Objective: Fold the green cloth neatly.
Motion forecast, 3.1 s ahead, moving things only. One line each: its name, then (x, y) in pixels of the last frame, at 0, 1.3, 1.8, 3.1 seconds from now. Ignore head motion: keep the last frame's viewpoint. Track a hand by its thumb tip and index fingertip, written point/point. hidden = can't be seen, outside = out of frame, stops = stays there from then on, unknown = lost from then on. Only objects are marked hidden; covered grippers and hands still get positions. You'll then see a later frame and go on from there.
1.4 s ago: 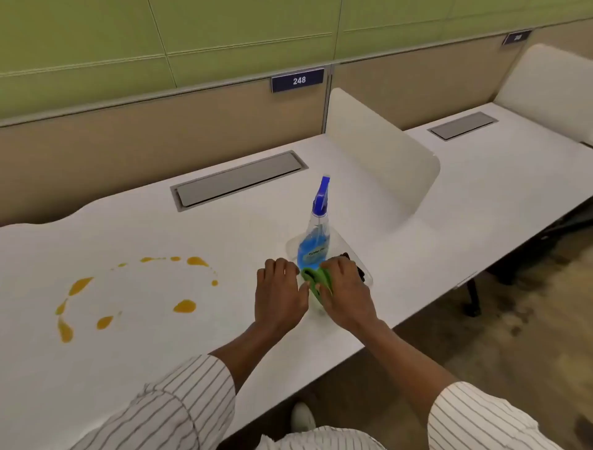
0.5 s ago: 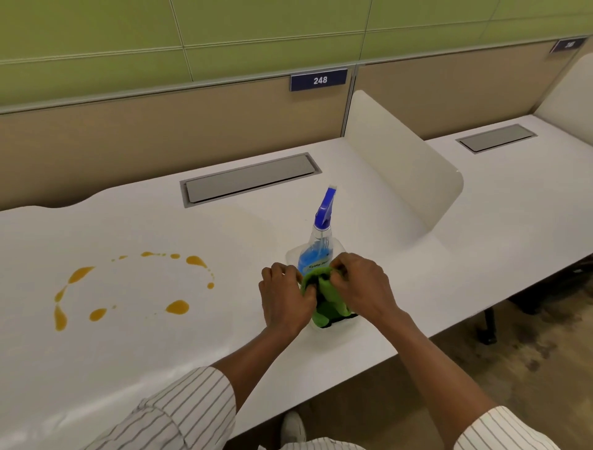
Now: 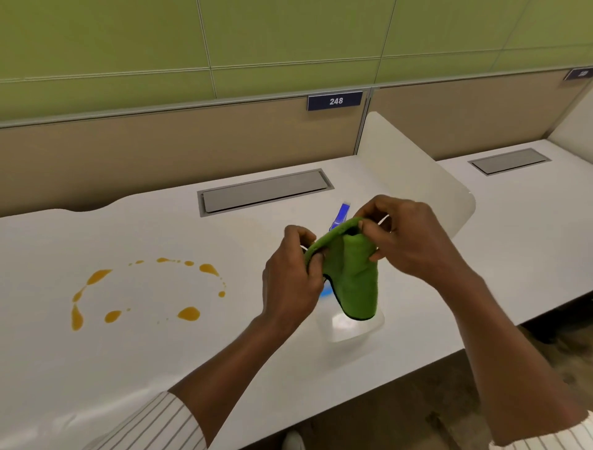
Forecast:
green cloth with black trim: (350, 265) (218, 304) (205, 309) (202, 329)
left hand: (317, 250)/(311, 242) (213, 264)/(213, 271) (196, 275)/(204, 287) (184, 313)/(186, 324)
right hand: (365, 220)/(360, 223) (211, 289)/(220, 274) (205, 300)/(210, 293) (218, 283)/(212, 268)

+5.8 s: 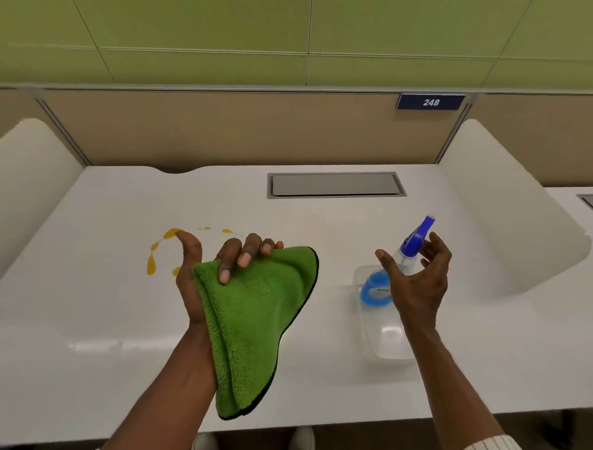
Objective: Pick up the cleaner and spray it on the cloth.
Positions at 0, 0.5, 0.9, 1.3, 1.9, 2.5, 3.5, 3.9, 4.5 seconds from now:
green cloth with black trim: (252, 315) (250, 310) (230, 292) (201, 288) (196, 288) (202, 296) (205, 332) (196, 335) (177, 339)
blue cleaner spray bottle: (397, 267) (401, 263) (332, 275) (270, 323) (275, 325) (295, 322) (325, 249) stops
left hand: (196, 223)/(230, 276) (169, 228)/(222, 271) (143, 223)/(199, 259) (106, 224)/(169, 257) (100, 227)/(160, 260) (106, 230)/(166, 264) (119, 260)/(173, 300) (117, 263)/(168, 304) (123, 257)/(159, 302)
right hand: (379, 255)/(425, 239) (405, 228)/(422, 215) (347, 241)/(338, 226) (249, 302)/(246, 296) (237, 305)/(241, 297) (258, 293)/(263, 278) (316, 223)/(322, 214) (316, 224)/(326, 218) (245, 312)/(272, 286)

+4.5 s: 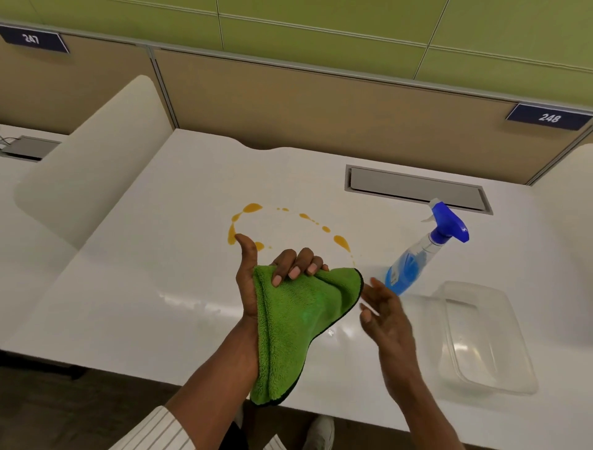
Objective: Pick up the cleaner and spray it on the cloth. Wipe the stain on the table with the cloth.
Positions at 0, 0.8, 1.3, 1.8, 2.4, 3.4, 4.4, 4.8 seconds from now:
green cloth with black trim: (295, 320) (316, 330) (333, 305) (339, 288) (342, 283) (315, 275) (335, 253) (307, 260)
left hand: (249, 231)/(279, 281) (232, 244)/(253, 267) (206, 321)/(184, 286) (207, 324)/(186, 288) stops
right hand: (356, 306)/(370, 283) (329, 323)/(334, 306) (315, 337)/(314, 305) (303, 297)/(313, 272) (308, 287)/(319, 267) (283, 286)/(289, 262) (308, 264)/(311, 243) (283, 283)/(280, 257)

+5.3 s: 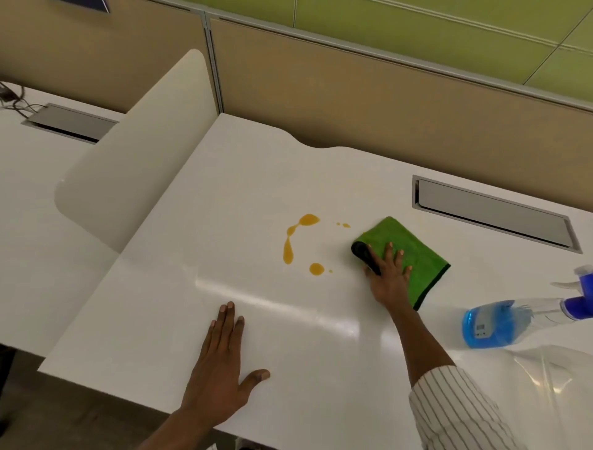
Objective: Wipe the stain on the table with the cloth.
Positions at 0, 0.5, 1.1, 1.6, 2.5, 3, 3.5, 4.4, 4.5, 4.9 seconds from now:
green cloth with black trim: (402, 260) (393, 271) (359, 268) (344, 243) (315, 241) (328, 229) (301, 271) (318, 261) (285, 257) (316, 280)
right hand: (367, 268)/(373, 246) (368, 288)/(362, 263) (345, 294)/(333, 269) (320, 264)/(317, 242) (298, 265)/(290, 245) (305, 245)/(302, 226) (290, 306)/(276, 283) (283, 279)/(287, 251) (261, 286)/(255, 259) (310, 315)/(292, 291)

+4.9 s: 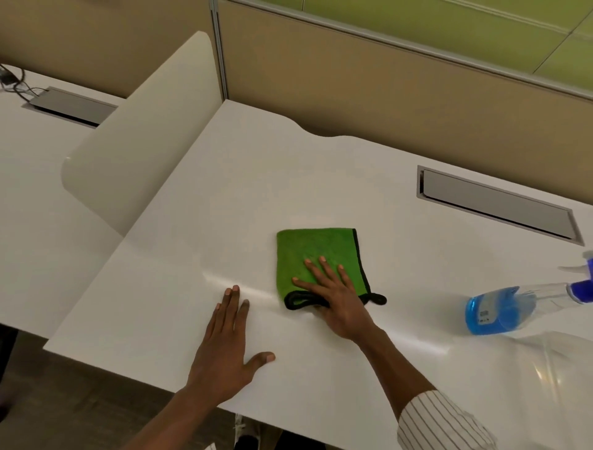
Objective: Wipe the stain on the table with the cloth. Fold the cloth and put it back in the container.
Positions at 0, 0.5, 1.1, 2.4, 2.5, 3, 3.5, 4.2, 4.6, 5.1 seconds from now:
green cloth with black trim: (322, 265) (382, 312) (320, 308) (372, 391) (379, 395) (486, 433) outside outside outside outside
left hand: (275, 349)/(243, 295) (275, 351)/(242, 295) (275, 350)/(243, 296) (322, 359)/(333, 344) (329, 364)/(337, 335) (411, 397)/(411, 353) (504, 415)/(524, 413) (540, 432)/(553, 432) (590, 405)/outside outside/(582, 396)
right hand: (315, 301)/(298, 276) (332, 320)/(351, 289) (325, 351)/(299, 324) (428, 366)/(398, 348) (442, 372)/(408, 358) (530, 423)/(494, 403) outside outside outside outside

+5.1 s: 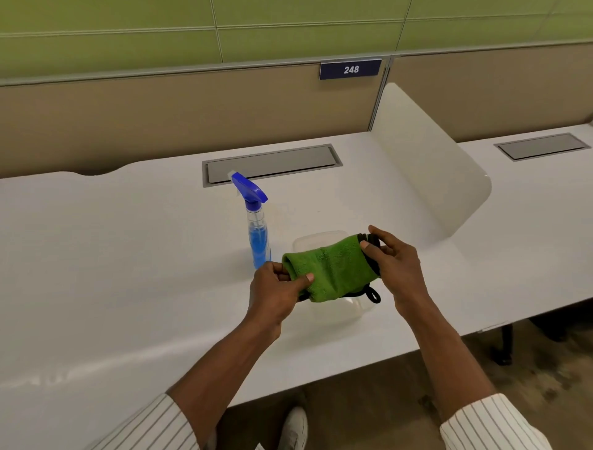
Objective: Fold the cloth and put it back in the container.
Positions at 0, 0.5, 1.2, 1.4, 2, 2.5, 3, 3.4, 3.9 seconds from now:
green cloth with black trim: (332, 269) (334, 288) (329, 292) (329, 293) (324, 295) stops
blue cleaner spray bottle: (256, 225) (256, 225) (256, 225) (256, 225) (256, 225) (255, 226) (293, 185) (334, 212) (330, 233)
left hand: (311, 278)/(292, 275) (319, 294)/(309, 294) (311, 293)/(294, 284) (315, 294)/(288, 288) (315, 298)/(300, 307) (308, 299)/(296, 313) (312, 299)/(295, 311) stops
right hand: (362, 243)/(368, 226) (352, 267)/(359, 251) (360, 287)/(360, 273) (363, 292)/(360, 280) (276, 244)/(288, 214) (244, 230)/(248, 209) (276, 185)/(301, 169) (320, 206)/(348, 194) (313, 227)/(340, 221)

